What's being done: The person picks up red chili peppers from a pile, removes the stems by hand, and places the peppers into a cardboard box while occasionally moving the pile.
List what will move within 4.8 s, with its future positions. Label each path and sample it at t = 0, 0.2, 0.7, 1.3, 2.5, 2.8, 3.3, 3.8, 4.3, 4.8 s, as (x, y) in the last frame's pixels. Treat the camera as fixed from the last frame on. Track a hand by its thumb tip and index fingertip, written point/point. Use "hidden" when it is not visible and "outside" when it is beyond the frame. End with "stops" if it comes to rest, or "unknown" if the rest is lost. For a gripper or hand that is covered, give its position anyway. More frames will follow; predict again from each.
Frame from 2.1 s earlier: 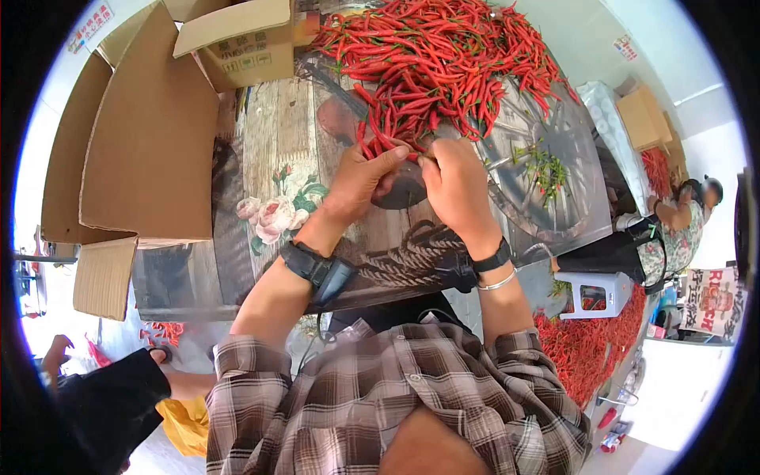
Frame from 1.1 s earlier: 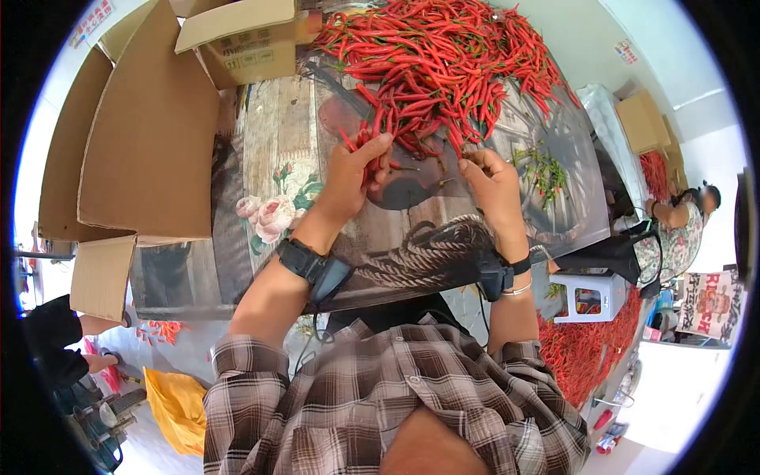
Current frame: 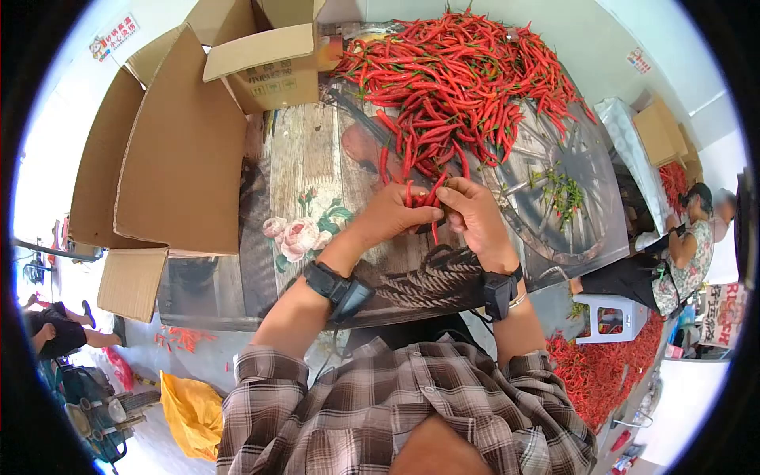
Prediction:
bunch of red chili peppers: (420, 199) (422, 200) (298, 4) hidden hidden hidden hidden hidden hidden hidden
small red chili piece: hidden hidden hidden hidden hidden (479, 232) (542, 306) hidden hidden hidden
long red chili pepper: (463, 159) (463, 159) (463, 159) (463, 159) (463, 159) (463, 159) (463, 159) (463, 159) (469, 171) (432, 204)
left hand: (442, 213)/(437, 215) (441, 212)/(438, 214) outside (389, 100)/(392, 86) (435, 188)/(443, 199) (466, 220)/(472, 209) (437, 194)/(447, 206) (447, 216)/(451, 210) (448, 204)/(451, 192) (437, 199)/(443, 220)
right hand: (443, 188)/(443, 197) (438, 192)/(445, 193) (522, 199)/(524, 190) (438, 196)/(437, 179) (457, 208)/(456, 212) (489, 244)/(488, 250) (551, 311)/(550, 306) (515, 223)/(514, 216) (486, 200)/(489, 191) (452, 236)/(450, 235)

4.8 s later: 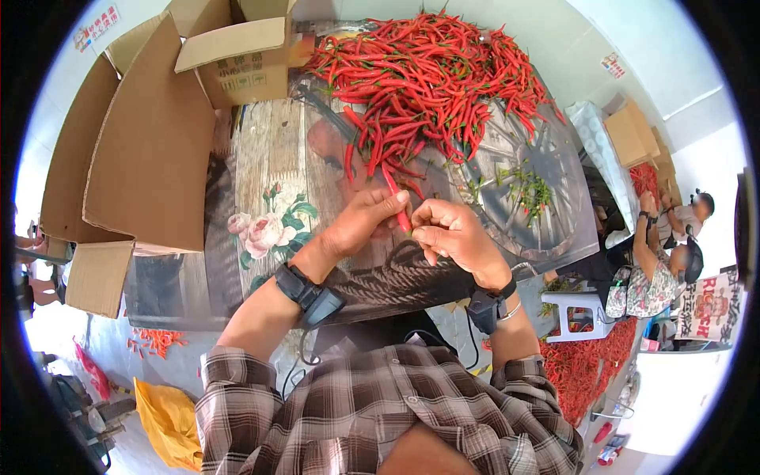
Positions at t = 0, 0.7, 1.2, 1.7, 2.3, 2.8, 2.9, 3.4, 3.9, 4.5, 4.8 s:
long red chili pepper: (397, 199) (365, 177) (354, 172) (351, 171) (348, 170) (345, 167) (345, 168) (345, 167) (346, 169) (348, 171) (350, 176)
small orange-red chili: hidden hidden hidden (535, 219) (565, 240) (562, 254) (565, 264) (528, 299) (532, 300) (556, 220) (555, 220)
left hand: (401, 194)/(407, 216) (365, 158)/(376, 180) (346, 154)/(361, 167) (350, 155)/(363, 166) (351, 153)/(364, 164) (352, 153)/(366, 162) (351, 153)/(367, 162) (354, 154)/(367, 164) (355, 152)/(363, 162) (351, 153)/(364, 163) (347, 155)/(364, 162)
right hand: (416, 231)/(415, 230) (419, 222)/(408, 219) (425, 191)/(421, 177) (537, 222)/(537, 218) (566, 247)/(565, 248) (564, 261)/(562, 258) (565, 273)/(565, 269) (530, 309)/(531, 304) (534, 310)/(536, 305) (570, 233)/(572, 226) (520, 190)/(516, 179)

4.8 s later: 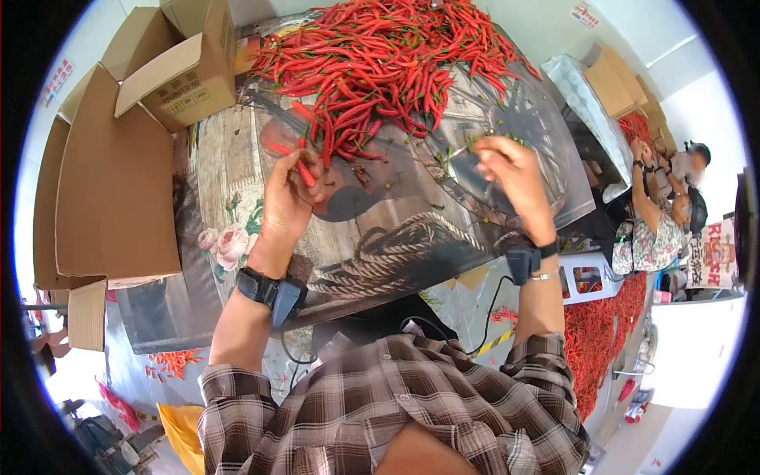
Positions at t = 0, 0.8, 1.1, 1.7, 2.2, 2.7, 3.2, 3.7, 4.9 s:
long red chili pepper: (304, 172) (305, 170) (305, 171) (293, 151) (287, 148) (289, 150) hidden hidden hidden
dark shriveled chili: (361, 176) (364, 173) (423, 183) hidden hidden hidden hidden hidden hidden
left hand: (292, 152)/(311, 155) (291, 154)/(311, 156) (293, 153)/(312, 155) (301, 157)/(317, 156) (300, 156)/(315, 156) (304, 158)/(317, 157) (337, 166)/(340, 158) (342, 167)/(341, 166) (342, 172)/(342, 161)
right hand: (489, 155)/(484, 143) (366, 182)/(376, 171) (415, 192)/(422, 188) (522, 296)/(523, 307) (434, 115)/(445, 112) (445, 133)/(454, 133) (353, 192)/(340, 163) (365, 174)/(369, 157) (371, 174)/(376, 168)

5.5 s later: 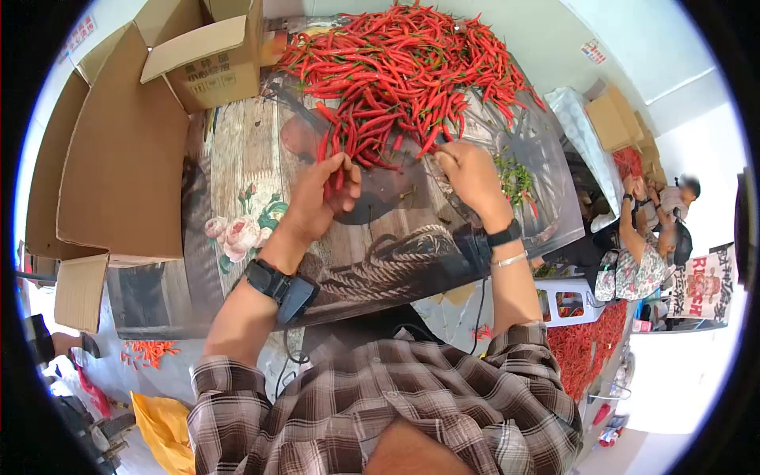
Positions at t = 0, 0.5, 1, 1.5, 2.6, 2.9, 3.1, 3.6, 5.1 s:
left hand: (337, 153)/(347, 165) (355, 166)/(358, 166) (354, 163)/(355, 179) (333, 151)/(345, 163) (363, 168)/(363, 176) (351, 156)/(360, 176) (347, 156)/(357, 174) (361, 170)/(362, 173) (361, 166)/(367, 169)
right hand: (435, 168)/(438, 161) (449, 160)/(447, 158) (377, 214)/(370, 209) (453, 142)/(448, 133) (429, 152)/(426, 148) (444, 157)/(448, 151) (444, 157)/(448, 152) (381, 188)/(383, 185) (392, 177)/(393, 178)

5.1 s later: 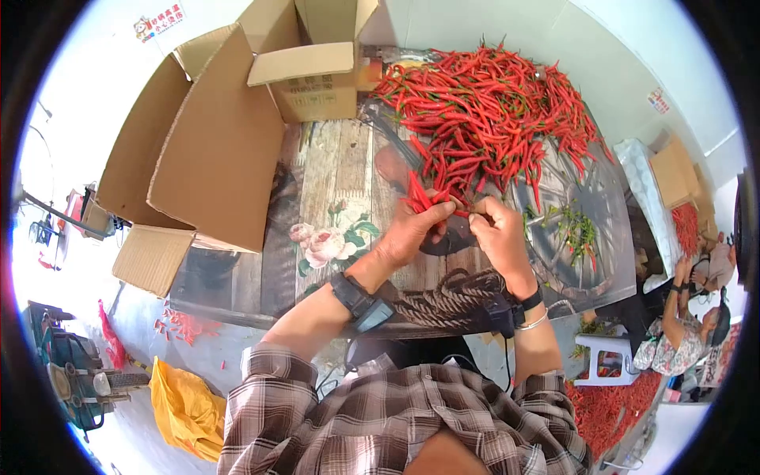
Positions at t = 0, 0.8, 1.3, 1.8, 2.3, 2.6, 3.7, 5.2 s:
bunch of red chili peppers: (426, 199) (391, 182) (390, 169) (414, 187) (412, 99) outside hidden hidden
red chili pepper: hidden hidden hidden hidden hidden hidden (539, 206) (457, 211)
left hand: (451, 202)/(455, 206) (396, 173)/(406, 163) (411, 164)/(415, 164) (441, 187)/(444, 188) (465, 111)/(447, 113) outside (426, 174)/(423, 201) (472, 221)/(475, 221)
right hand: (475, 216)/(475, 218) (529, 256)/(524, 251) (528, 261)/(521, 262) (525, 261)/(516, 262) (523, 261)/(517, 263) (523, 265)/(521, 263) (535, 188)/(539, 176) (522, 190)/(521, 189)

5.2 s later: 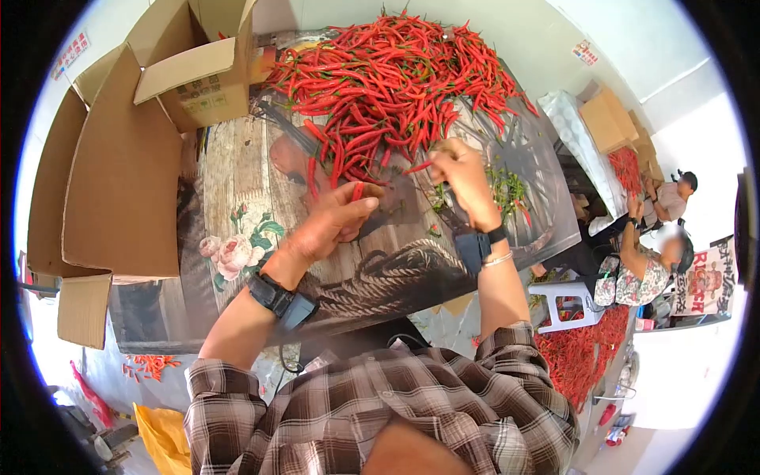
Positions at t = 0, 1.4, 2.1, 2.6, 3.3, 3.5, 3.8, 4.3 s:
red chili pepper: hidden hidden (433, 167) (369, 219) stops
left hand: (374, 200)/(380, 200) (365, 199)/(372, 200) (371, 200)/(380, 201) (375, 205)/(377, 224) (374, 202)/(374, 226) (374, 199)/(374, 222) (372, 199)/(372, 221) (372, 197)/(371, 217)
right hand: (432, 156)/(431, 155) (459, 124)/(454, 109) (450, 174)/(446, 192) (387, 198)/(373, 196) (454, 142)/(452, 137) (450, 124)/(458, 127) (443, 119)/(450, 127) (531, 188)/(529, 196)

